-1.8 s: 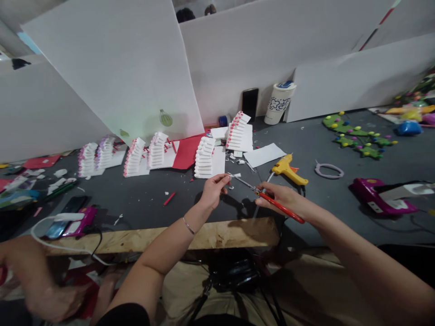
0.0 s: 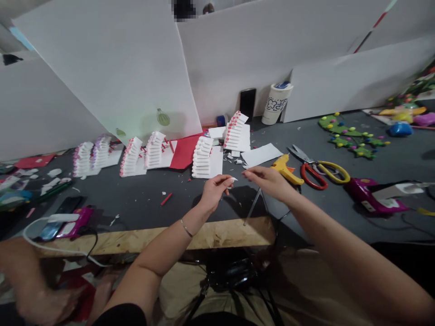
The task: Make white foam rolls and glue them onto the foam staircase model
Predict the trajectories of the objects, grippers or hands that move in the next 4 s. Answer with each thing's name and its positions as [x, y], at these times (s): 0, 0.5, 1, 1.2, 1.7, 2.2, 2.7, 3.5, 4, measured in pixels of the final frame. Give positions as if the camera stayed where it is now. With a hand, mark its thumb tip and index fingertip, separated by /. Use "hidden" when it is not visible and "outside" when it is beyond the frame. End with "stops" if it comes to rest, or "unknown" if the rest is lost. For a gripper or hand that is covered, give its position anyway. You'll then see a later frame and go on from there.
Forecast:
yellow hot glue gun: [283, 167] [283, 167] [283, 167] [283, 167] [280, 166] [280, 166] [252, 175] [258, 175] [249, 193]
small white foam piece: [234, 179] [234, 180] [236, 181] [234, 180] [237, 182] [233, 185] [233, 190] [228, 182] [223, 179]
left hand: [234, 180]/[233, 181] [236, 182]/[234, 182] [237, 183]/[235, 183] [235, 181]/[233, 182] [236, 184]/[236, 182] [229, 187]/[232, 186] [233, 192]/[236, 189] [230, 186]/[228, 181] [224, 183]/[223, 177]
right hand: [247, 173]/[245, 177] [234, 180]/[238, 186] [234, 181]/[238, 188] [252, 173]/[255, 181] [281, 174]/[285, 168] [262, 178]/[265, 179] [234, 188]/[237, 186] [241, 186]/[243, 182] [241, 202]/[251, 205]

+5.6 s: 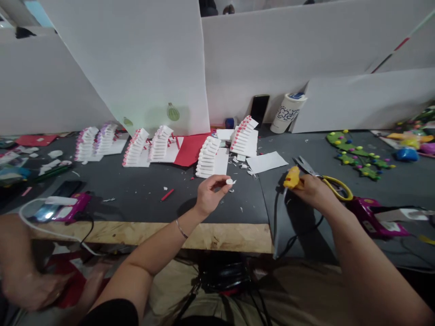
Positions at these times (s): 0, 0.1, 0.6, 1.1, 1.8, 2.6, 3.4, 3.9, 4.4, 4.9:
small white foam piece: [230, 182] [231, 183] [237, 189] [240, 191] [242, 196] [239, 192] [241, 191] [243, 196] [236, 186] [239, 191]
left hand: [231, 186]/[229, 180] [233, 188]/[230, 181] [240, 194]/[238, 187] [240, 196]/[241, 189] [243, 201]/[246, 196] [241, 197]/[244, 191] [240, 195]/[243, 190] [242, 199]/[245, 194] [237, 189]/[237, 183] [241, 195]/[242, 190]

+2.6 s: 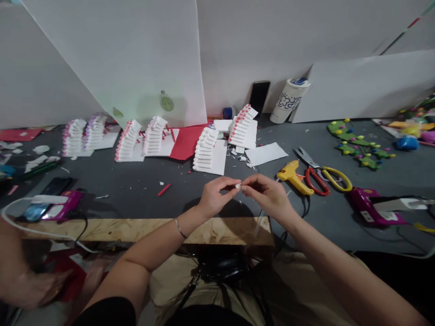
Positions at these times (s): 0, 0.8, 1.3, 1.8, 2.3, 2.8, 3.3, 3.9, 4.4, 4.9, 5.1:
small white foam piece: [238, 186] [239, 185] [241, 190] [234, 180] [237, 185] [237, 185] [237, 186] [237, 187] [237, 190] [244, 180] [227, 187]
left hand: [240, 191]/[242, 185] [239, 189]/[241, 183] [240, 193]/[244, 188] [236, 183]/[235, 177] [240, 189]/[240, 183] [238, 189]/[239, 182] [238, 190]/[237, 176] [239, 193]/[239, 180] [241, 195]/[240, 186] [195, 172]/[196, 172] [189, 174]/[190, 171]
right hand: [242, 188]/[246, 186] [243, 186]/[254, 181] [241, 189]/[251, 182] [239, 184]/[237, 181] [239, 188]/[241, 186] [239, 187]/[241, 186] [240, 187]/[241, 186] [239, 188]/[240, 184] [239, 189]/[241, 184] [245, 182]/[248, 178] [226, 189]/[225, 181]

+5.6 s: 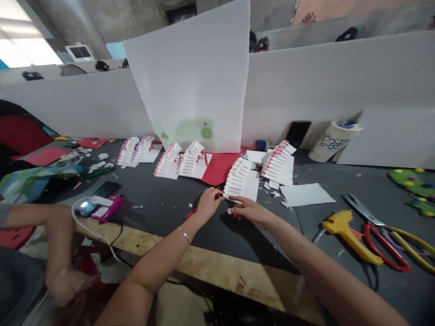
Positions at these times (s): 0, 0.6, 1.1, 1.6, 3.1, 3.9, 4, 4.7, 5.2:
small white foam piece: [230, 211] [228, 211] [229, 210] [230, 211] [236, 213] [250, 188] [249, 187] [249, 189] [253, 164]
right hand: [228, 213]/[226, 199] [228, 212]/[226, 197] [228, 212]/[225, 198] [228, 214]/[223, 199] [235, 214]/[229, 201] [251, 188]/[255, 183] [250, 186]/[255, 183] [250, 187]/[255, 186] [253, 165]/[256, 164]

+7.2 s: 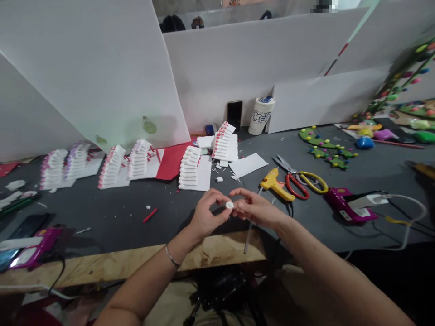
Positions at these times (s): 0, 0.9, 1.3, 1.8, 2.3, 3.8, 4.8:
yellow hot glue gun: [273, 183] [273, 175] [242, 201] [240, 206] [241, 207] [258, 185] [244, 191]
small white foam piece: [230, 206] [211, 191] [210, 190] [212, 192] [213, 192] [206, 189] [207, 191]
left hand: [228, 208]/[229, 205] [212, 195]/[211, 191] [210, 194]/[209, 190] [212, 195]/[212, 191] [214, 196]/[212, 191] [207, 192]/[205, 188] [207, 194]/[207, 186]
right hand: [236, 202]/[233, 197] [272, 184]/[269, 180] [237, 213]/[235, 216] [230, 213]/[236, 227] [230, 215]/[242, 234] [262, 183]/[265, 199] [208, 191]/[208, 192]

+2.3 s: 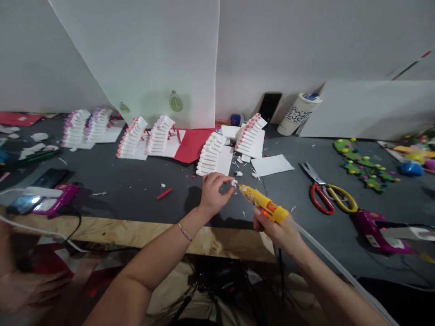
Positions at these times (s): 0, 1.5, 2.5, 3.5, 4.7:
yellow hot glue gun: [264, 205] [283, 186] [271, 189] stops
small white foam piece: [234, 183] [228, 178] [231, 180] [222, 133] [214, 132]
left hand: [234, 187]/[233, 182] [229, 181]/[226, 177] [230, 184]/[231, 176] [231, 194]/[228, 180] [234, 196]/[227, 182]
right hand: [251, 210]/[258, 231] [288, 184]/[285, 202] [234, 181]/[230, 182] [220, 131]/[223, 132] [214, 134]/[213, 135]

